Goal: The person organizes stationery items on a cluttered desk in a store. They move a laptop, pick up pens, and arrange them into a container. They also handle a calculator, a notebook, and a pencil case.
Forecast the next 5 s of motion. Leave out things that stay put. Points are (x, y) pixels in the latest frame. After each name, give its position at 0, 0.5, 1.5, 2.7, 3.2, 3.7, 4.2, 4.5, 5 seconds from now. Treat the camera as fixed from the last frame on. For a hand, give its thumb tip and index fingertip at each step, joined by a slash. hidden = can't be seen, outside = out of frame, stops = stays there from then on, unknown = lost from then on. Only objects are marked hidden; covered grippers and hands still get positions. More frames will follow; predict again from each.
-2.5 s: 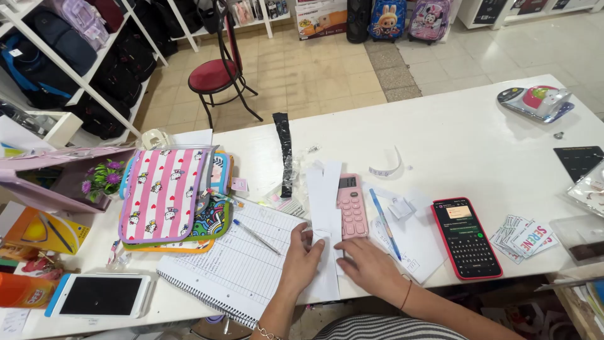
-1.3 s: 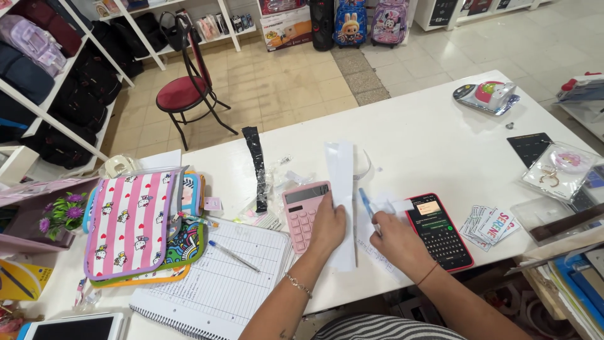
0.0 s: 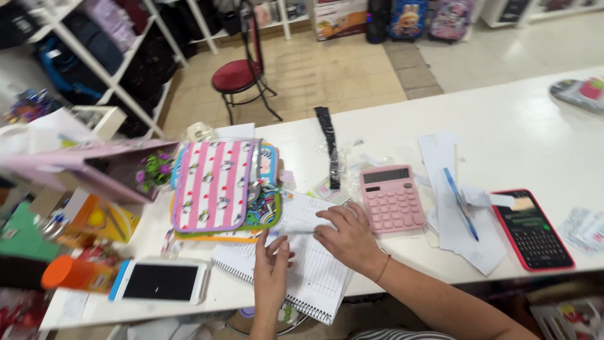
clear ballpoint pen with blue cap: (294, 230) (439, 273) outside outside hidden hidden hidden hidden hidden
left hand: (283, 245)/(267, 229) (421, 263)/(426, 254) outside outside outside outside outside outside outside
right hand: (315, 233)/(321, 232) (470, 296)/(471, 284) outside outside outside outside unknown

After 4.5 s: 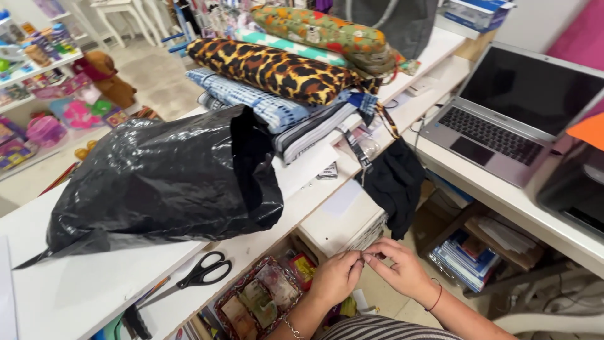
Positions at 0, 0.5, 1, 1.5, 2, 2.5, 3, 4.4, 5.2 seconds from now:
left hand: (359, 262)/(361, 260) (366, 308)/(371, 299) (414, 323)/(419, 316) (586, 314)/(590, 309) outside outside (559, 205)/(560, 205) (543, 158)/(548, 154) (526, 135)/(529, 134)
right hand: (365, 258)/(364, 255) (377, 311)/(374, 307) (434, 326)/(431, 324) outside outside outside (589, 211)/(585, 215) outside (563, 110)/(567, 103)

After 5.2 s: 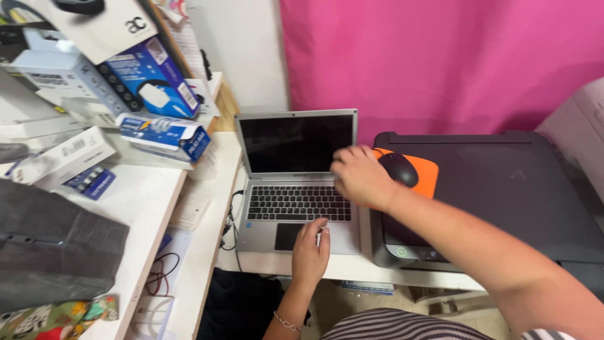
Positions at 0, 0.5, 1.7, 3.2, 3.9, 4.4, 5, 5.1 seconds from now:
silver laptop: (298, 181) (304, 183) (296, 207) (300, 214) stops
left hand: (325, 231)/(327, 220) (296, 250)/(296, 241) (289, 263)/(287, 250) (218, 236)/(205, 242) (216, 240)/(207, 245) (214, 237)/(199, 241) (289, 263)/(280, 248) (316, 268)/(310, 253)
right hand: (337, 183)/(336, 172) (319, 123)/(315, 107) (310, 228)/(309, 212) (312, 288)/(313, 250) (317, 285)/(311, 249) (319, 288)/(312, 249) (330, 301)/(320, 263) (344, 302)/(338, 272)

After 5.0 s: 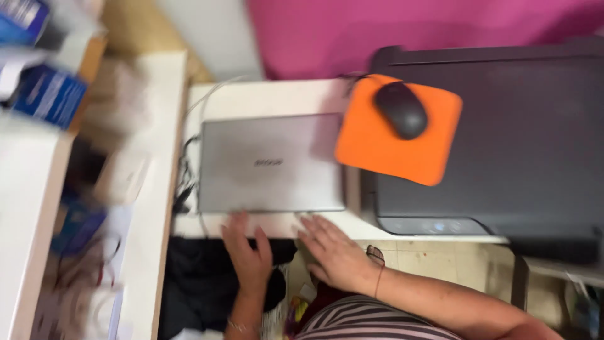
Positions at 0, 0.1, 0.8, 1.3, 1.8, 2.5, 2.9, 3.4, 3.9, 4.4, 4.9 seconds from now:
left hand: (258, 230)/(244, 215) (290, 235)/(282, 219) outside outside outside outside outside outside outside outside outside
right hand: (307, 270)/(294, 230) (322, 276)/(315, 244) outside outside outside outside outside outside unknown

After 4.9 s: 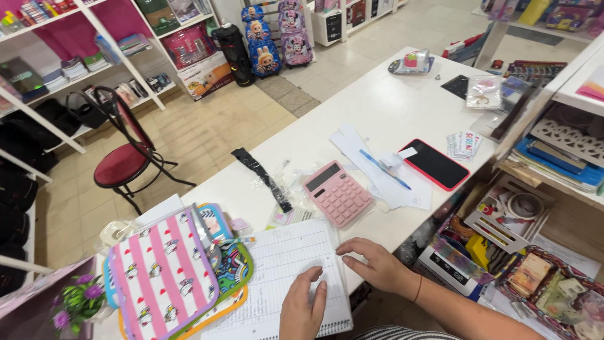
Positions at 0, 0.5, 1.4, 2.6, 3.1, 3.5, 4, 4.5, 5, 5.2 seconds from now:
left hand: (323, 285)/(320, 269) (365, 247)/(359, 232) outside outside outside outside outside outside outside outside
right hand: (346, 259)/(337, 255) (387, 229)/(377, 226) outside outside outside outside outside outside outside outside

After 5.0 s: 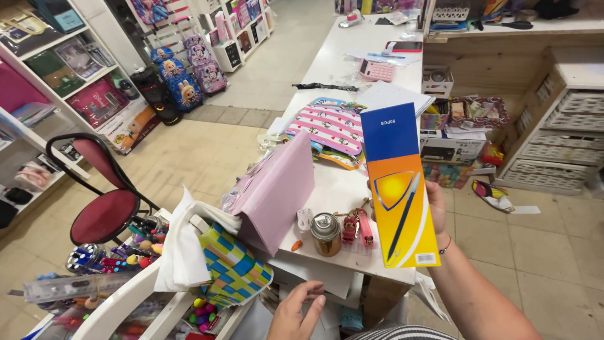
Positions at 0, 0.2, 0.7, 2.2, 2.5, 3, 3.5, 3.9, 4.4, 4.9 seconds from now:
yellow and blue box of pens: (401, 194) (413, 196) (409, 207) (326, 185) (328, 184) (323, 178) hidden hidden hidden hidden
left hand: (322, 296)/(322, 285) (325, 296)/(323, 286) (331, 294)/(329, 283) (352, 312)/(341, 292) (354, 330)/(343, 310) outside outside outside outside outside
right hand: (422, 186)/(396, 178) (420, 189)/(393, 179) (408, 206)/(381, 187) (327, 204)/(343, 173) (327, 199)/(343, 167) (328, 197)/(346, 164) outside outside outside outside

